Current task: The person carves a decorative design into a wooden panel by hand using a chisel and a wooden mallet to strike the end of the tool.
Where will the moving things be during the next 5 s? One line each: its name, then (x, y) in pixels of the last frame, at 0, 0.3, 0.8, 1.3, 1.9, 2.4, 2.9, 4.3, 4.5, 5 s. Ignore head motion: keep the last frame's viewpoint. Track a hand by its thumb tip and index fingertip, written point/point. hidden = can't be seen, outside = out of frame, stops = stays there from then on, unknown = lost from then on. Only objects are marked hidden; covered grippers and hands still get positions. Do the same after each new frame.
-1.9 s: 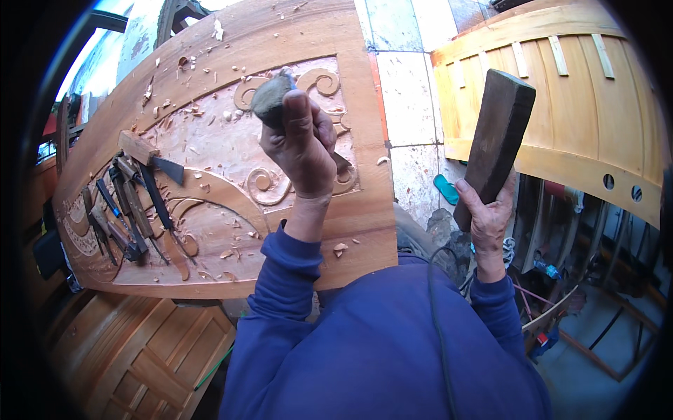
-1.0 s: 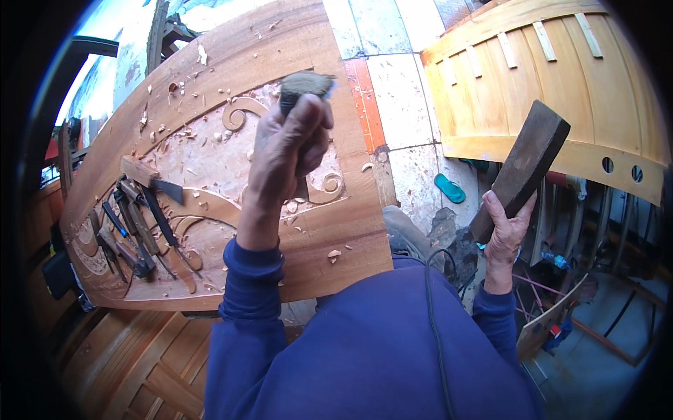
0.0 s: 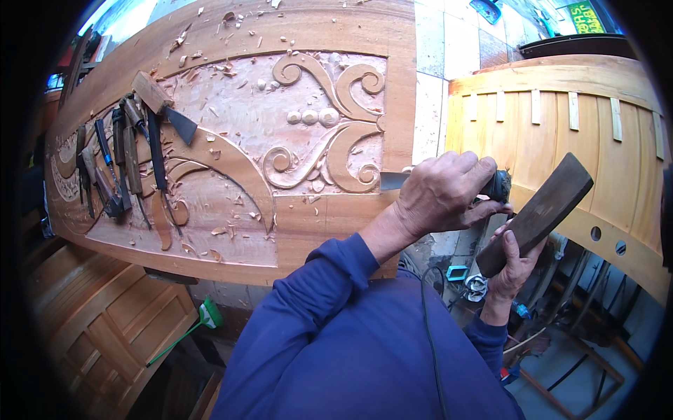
wide wooden-handled chisel: (447, 184) (445, 180) (443, 185) (442, 192) (434, 211) (398, 254) (428, 219) (429, 244) (430, 227) (427, 219)
dark wooden block mallet: (536, 214) (538, 210) (544, 197) (537, 208) (506, 241) (492, 256) (499, 296) (513, 224) (514, 239) (524, 250)
left hand: (501, 210)/(486, 172) (502, 206)/(482, 169) (480, 188)/(466, 176) (477, 196)/(463, 187) (463, 224)/(451, 214) (426, 270)/(417, 261) (462, 231)/(450, 229) (467, 247)/(452, 245) (461, 239)/(455, 231) (451, 232)/(449, 223)
right hand: (509, 233)/(530, 215) (510, 231)/(530, 212) (502, 223)/(541, 207) (496, 225)/(534, 215) (475, 246)/(501, 239) (439, 271)/(479, 263) (448, 301)/(467, 290) (462, 253)/(489, 234) (466, 262)/(487, 252) (468, 269)/(487, 258)

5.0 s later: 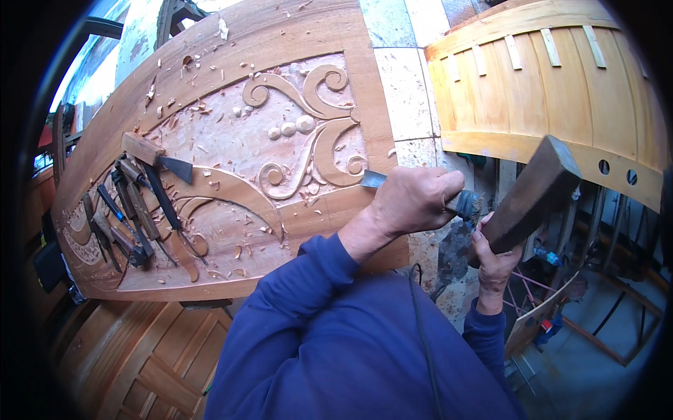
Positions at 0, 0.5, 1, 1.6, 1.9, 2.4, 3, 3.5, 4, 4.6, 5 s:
wide wooden-handled chisel: (423, 193) (414, 203) (402, 215) (383, 227) (370, 229) (395, 235) (406, 216) (408, 210) (318, 249) (329, 257) (343, 263)
dark wooden block mallet: (528, 202) (488, 228) (493, 291) (447, 332) (391, 323) (444, 306) (463, 273) (472, 249) (462, 222) (445, 228) (463, 243)
left hand: (449, 200)/(444, 193) (446, 218)/(433, 208) (426, 234)/(418, 225) (395, 255)/(394, 241) (371, 260)/(374, 243) (415, 250)/(413, 245) (431, 232)/(428, 228) (437, 221)/(421, 218) (348, 250)/(357, 205) (348, 253)/(346, 200) (362, 250)/(345, 205)
right hand: (477, 232)/(493, 217) (450, 247)/(472, 235) (436, 265)/(479, 246) (417, 278)/(449, 278) (407, 279)/(436, 284) (407, 288)/(440, 275) (423, 272)/(450, 268) (418, 262)/(468, 248) (430, 243)/(465, 227) (438, 250)/(448, 240) (449, 244)/(455, 244)

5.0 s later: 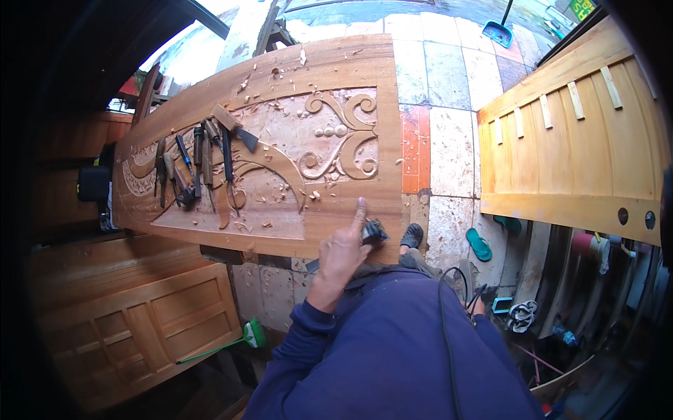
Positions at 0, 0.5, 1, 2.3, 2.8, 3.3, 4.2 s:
wide wooden-handled chisel: (347, 249) (356, 251) (430, 193) (406, 199) (422, 168) (421, 156) (323, 200)
dark wooden block mallet: (478, 299) (485, 247) hidden (498, 223) (537, 179) (526, 133) (494, 112)
left hand: (368, 247)/(361, 197) (377, 254)/(367, 197) (454, 189)/(446, 189) (433, 194)/(415, 200) (445, 152)/(435, 160) (439, 139)/(430, 146) (329, 191)/(309, 194)
right hand: (464, 296)/(472, 299) (483, 268)/(496, 252) (501, 248)/(511, 228) (471, 210)/(493, 172) (493, 196)/(514, 161) (489, 171)/(493, 145) (478, 160)/(483, 133)

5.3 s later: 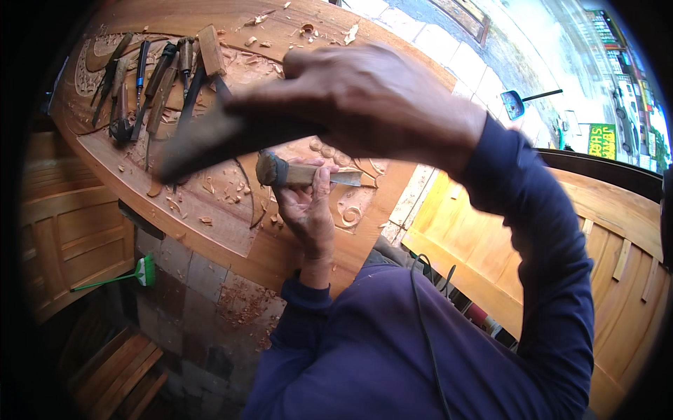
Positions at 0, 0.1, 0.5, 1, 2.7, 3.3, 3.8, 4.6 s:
wide wooden-handled chisel: (309, 174) (312, 172) (316, 169) (315, 169) (324, 202) (316, 180) (320, 173) (319, 184)
dark wooden block mallet: (247, 128) (268, 132) (251, 130) (224, 125) (252, 167) (191, 174) (243, 155) (187, 122)
left hand: (325, 172)/(302, 159) (328, 171)/(306, 157) (330, 166)/(315, 153) (333, 167)/(318, 157) (336, 195)/(319, 183) (330, 175)/(311, 166) (334, 169)/(318, 158) (333, 180)/(312, 169)
right hand: (307, 108)/(243, 97) (309, 96)/(253, 106) (289, 101)/(240, 116) (266, 103)/(210, 112) (296, 128)/(232, 151) (277, 126)/(170, 135) (279, 126)/(220, 143) (260, 116)/(150, 77)

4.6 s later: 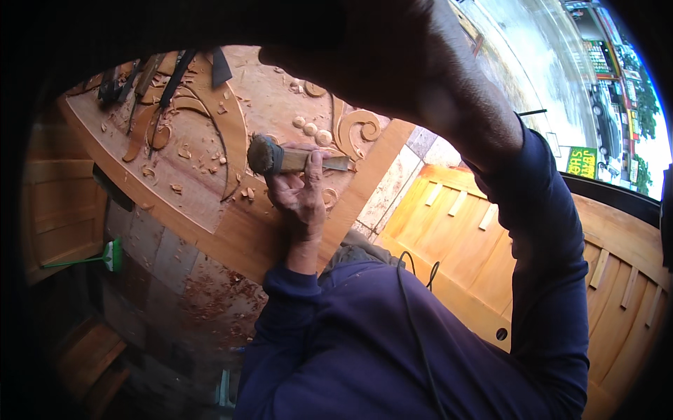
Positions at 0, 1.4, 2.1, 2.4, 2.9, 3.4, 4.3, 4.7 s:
wide wooden-handled chisel: (300, 160) (308, 169) (267, 253) (270, 248) (270, 251) (262, 259) (278, 228) (274, 218)
dark wooden block mallet: (200, 23) (276, 146) (447, 211) (458, 233) (476, 166) (438, 74) (407, 41) (279, 27)
left hand: (314, 157)/(294, 144) (326, 163)/(307, 153) (257, 239)/(250, 222) (250, 233)/(253, 219) (252, 241)/(258, 223) (238, 254)/(235, 238) (270, 230)/(258, 236) (272, 210)/(257, 221)
right hand: (267, 39)/outside (303, 121)/(234, 143) (438, 222)/(447, 205) (450, 236)/(454, 230) (453, 183)/(467, 170) (420, 104)/(427, 89) (409, 94)/(403, 53) (325, 126)/(285, 23)

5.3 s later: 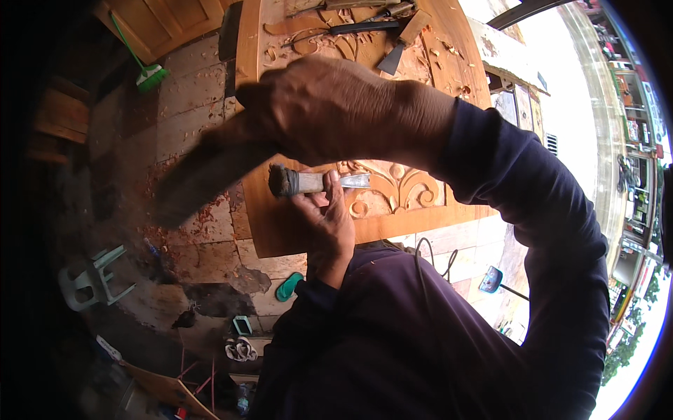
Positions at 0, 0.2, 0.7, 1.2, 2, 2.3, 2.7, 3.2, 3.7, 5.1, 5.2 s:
wide wooden-handled chisel: (320, 182) (323, 179) (330, 172) (329, 167) (314, 183) (320, 186) (326, 178) (329, 170) (331, 166) (330, 171) (331, 172)
dark wooden block mallet: (231, 157) (255, 134) (288, 132) (255, 104) (282, 74) (230, 88) (276, 128) (258, 103) (277, 98) (296, 60) (274, 48)
left hand: (334, 177)/(311, 171) (336, 176)/(311, 167) (339, 165)/(315, 154) (339, 161)/(324, 157) (317, 175)/(305, 172) (329, 177)/(310, 173) (338, 173)/(319, 170) (340, 164)/(323, 160) (345, 161)/(329, 152) (338, 165)/(324, 157) (341, 167)/(325, 159)
right hand: (266, 129)/(247, 133) (274, 113)/(247, 111) (288, 114)/(267, 113) (300, 101)/(279, 100) (336, 81)/(296, 54) (301, 80)/(247, 41) (303, 102)/(267, 104) (311, 96)/(283, 83) (315, 82)/(278, 76) (345, 69)/(310, 25) (335, 68)/(299, 11)

